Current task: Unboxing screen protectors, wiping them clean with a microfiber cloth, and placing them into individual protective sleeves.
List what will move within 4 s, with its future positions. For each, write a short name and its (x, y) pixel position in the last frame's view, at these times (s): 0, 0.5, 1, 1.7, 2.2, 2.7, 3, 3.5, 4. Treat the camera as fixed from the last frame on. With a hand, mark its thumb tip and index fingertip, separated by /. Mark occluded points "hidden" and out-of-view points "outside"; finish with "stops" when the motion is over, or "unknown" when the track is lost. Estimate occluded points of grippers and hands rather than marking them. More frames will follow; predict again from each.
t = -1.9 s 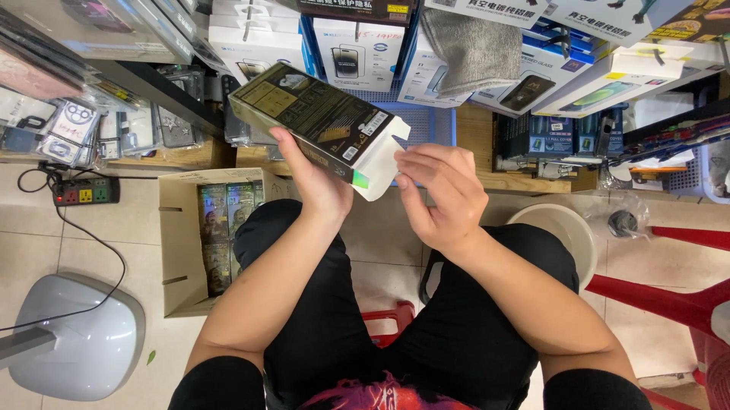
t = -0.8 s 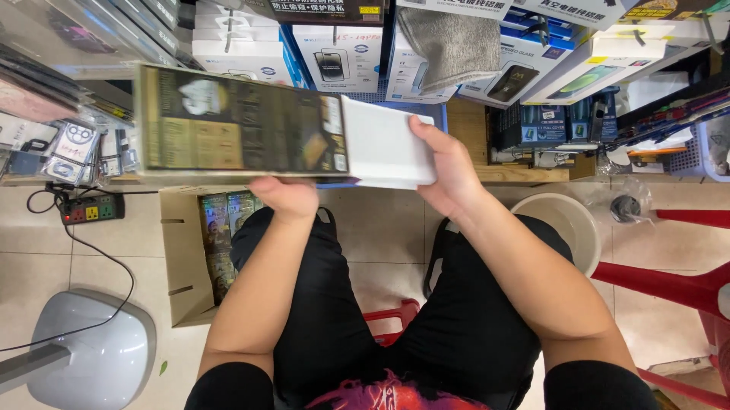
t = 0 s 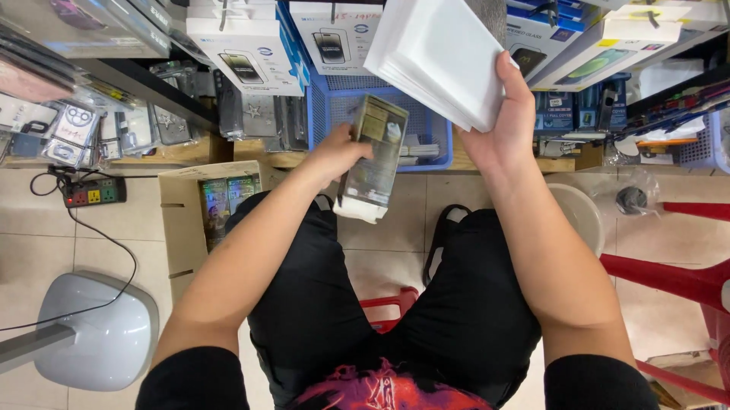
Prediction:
black and gold screen protector box: (373, 157) (348, 115) (338, 92) (340, 84) (333, 98) (333, 98) (333, 98) (333, 98) hidden
stack of white sleeved screen protectors: (438, 59) (422, 70) (416, 67) (425, 57) (415, 55) (333, 136) (281, 230) (283, 264) (355, 155)
left hand: (374, 151)/(368, 136) (342, 99)/(328, 92) (344, 109)/(318, 99) (381, 124)/(355, 115) (441, 117)/(403, 58) (339, 169)/(333, 133) (297, 246)/(276, 209) (314, 266)/(299, 239) (338, 165)/(347, 130)
right hand: (504, 54)/(480, 49) (486, 61)/(459, 60) (477, 56)/(451, 57) (490, 51)/(465, 55) (490, 60)/(464, 63) (342, 186)/(342, 161) (302, 246)/(300, 225) (296, 259)/(299, 236) (354, 180)/(346, 166)

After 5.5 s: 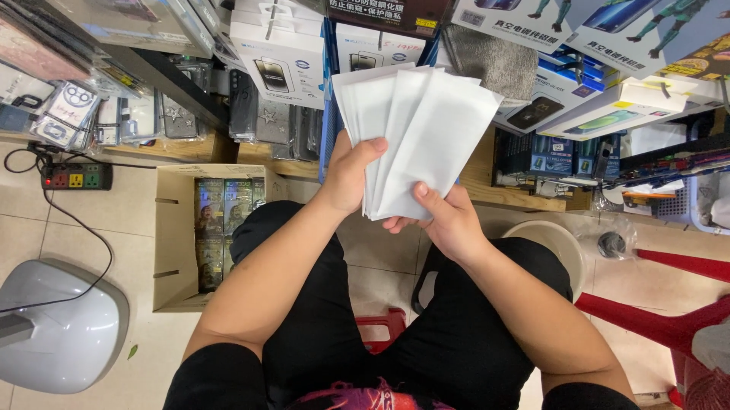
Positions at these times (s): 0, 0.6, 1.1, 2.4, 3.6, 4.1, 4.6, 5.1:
stack of white sleeved screen protectors: (408, 139) (414, 134) (419, 128) (428, 112) (459, 97) (421, 133) (427, 137) (423, 162)
left hand: (391, 139)/(399, 110) (389, 137)/(398, 109) (384, 127)/(390, 102) (374, 114)/(375, 84) (377, 115)/(367, 79) (425, 158)/(407, 114) (429, 147)/(412, 129) (402, 146)/(382, 122)
right hand: (416, 183)/(391, 195) (424, 177)/(396, 191) (433, 173)/(403, 186) (463, 155)/(428, 159) (486, 149)/(459, 141) (408, 180)/(436, 155) (408, 163)/(425, 147) (416, 169)/(434, 162)

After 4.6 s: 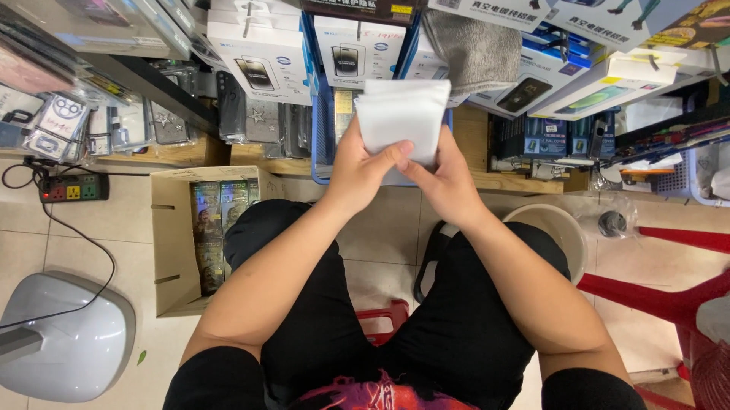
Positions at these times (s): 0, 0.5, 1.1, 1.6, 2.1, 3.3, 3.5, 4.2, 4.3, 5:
stack of white sleeved screen protectors: (401, 125) (411, 151) (390, 115) (395, 122) (398, 108) stops
single white paper sleeve: hidden hidden hidden hidden (384, 138) (397, 171) (387, 167) (422, 171) (427, 178) (450, 204)
black glass screen protector: hidden hidden hidden hidden hidden (404, 112) (394, 105) (449, 136) (463, 127) (522, 121)
left hand: (412, 137)/(394, 120) (389, 137)/(368, 114) (424, 240)/(423, 219) (422, 237)/(423, 216) (396, 150)/(385, 163) (395, 147)/(428, 153) (393, 133)/(421, 142) (446, 213)/(424, 116) (428, 194)/(427, 125) (422, 241)/(447, 199)
right hand: (393, 154)/(410, 137) (408, 160)/(426, 153) (395, 129)/(410, 127) (408, 139)/(416, 141) (388, 149)/(394, 147) (385, 209)/(378, 204) (388, 192)/(383, 186) (456, 154)/(453, 105) (482, 143)/(464, 101) (591, 83)/(544, 65)

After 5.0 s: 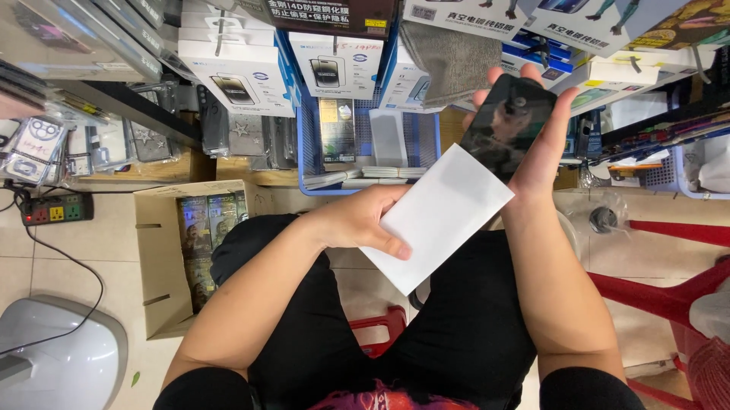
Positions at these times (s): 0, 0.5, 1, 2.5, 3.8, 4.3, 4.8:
single white paper sleeve: (437, 218) (433, 226) (413, 235) (370, 190) (381, 205) (355, 187) (374, 203)
black glass screen protector: (505, 130) (451, 160) (416, 196) (375, 185) (385, 204) (359, 176) (379, 198)
left hand: (409, 258)/(434, 211) (420, 225)/(438, 191) (393, 170)/(434, 177) (352, 156)/(385, 144) (367, 172)/(398, 164) (323, 130)/(380, 137) (339, 146)/(396, 146)
right hand: (572, 91)/(524, 72) (508, 104)/(468, 90) (457, 130)/(417, 128) (388, 207)/(372, 153) (411, 210)/(386, 153) (364, 292)/(330, 241) (382, 250)/(350, 197)

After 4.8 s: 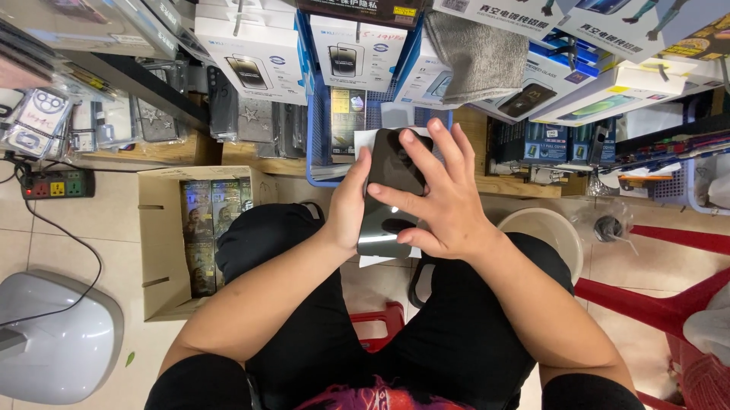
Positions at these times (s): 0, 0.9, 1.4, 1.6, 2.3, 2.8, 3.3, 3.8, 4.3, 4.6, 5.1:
single white paper sleeve: (390, 198) (372, 180) (391, 205) (393, 212) (394, 199) (390, 190) (354, 159) (336, 145) (345, 158) (338, 156) (348, 160)
black glass screen protector: (396, 194) (375, 171) (398, 201) (408, 211) (403, 195) (398, 186) (357, 150) (335, 133) (351, 142) (339, 139) (352, 145)
left hand: (359, 138)/(417, 141) (342, 127)/(401, 133) (362, 147)/(413, 146) (375, 155)/(420, 151) (380, 159)/(420, 153) (379, 141)/(414, 147) (318, 111)/(372, 108) (290, 103)/(315, 75) (302, 112)/(322, 78) (285, 109)/(311, 73) (306, 112)/(326, 82)
right hand: (396, 247)/(367, 191) (371, 292)/(336, 240) (404, 239)/(374, 176) (417, 221)/(397, 152) (431, 197)/(429, 120) (441, 194)/(428, 119) (422, 225)/(388, 160) (417, 245)/(377, 195) (410, 259)/(373, 203) (424, 245)/(391, 183) (417, 261)/(385, 200)

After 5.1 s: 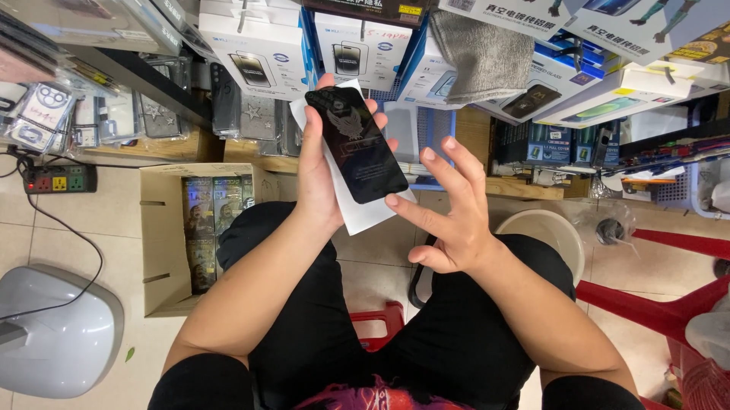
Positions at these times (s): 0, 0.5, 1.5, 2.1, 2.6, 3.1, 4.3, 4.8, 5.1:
single white paper sleeve: (351, 159) (367, 174) (407, 167) (384, 160) (397, 169) (396, 171) (423, 173) (410, 195) (413, 198)
black glass screen protector: (356, 145) (389, 167) (424, 178) (473, 164) (477, 167) (474, 168) (499, 145) (448, 142) hidden
left hand: (310, 111)/(331, 81) (376, 141)/(378, 97) (447, 209)/(415, 114) (378, 130)/(385, 157) (400, 141)/(392, 165) (401, 137)/(390, 154) (400, 172)/(404, 175) (418, 175)/(406, 179) (422, 180)/(419, 176)
right hand: (419, 262)/(388, 200) (422, 263)/(381, 210) (429, 181)/(439, 119) (533, 136)/(466, 101) (534, 139)/(466, 104) (529, 141)/(464, 104) (552, 135)/(553, 108) (474, 153)/(477, 117) (448, 165)/(433, 139)

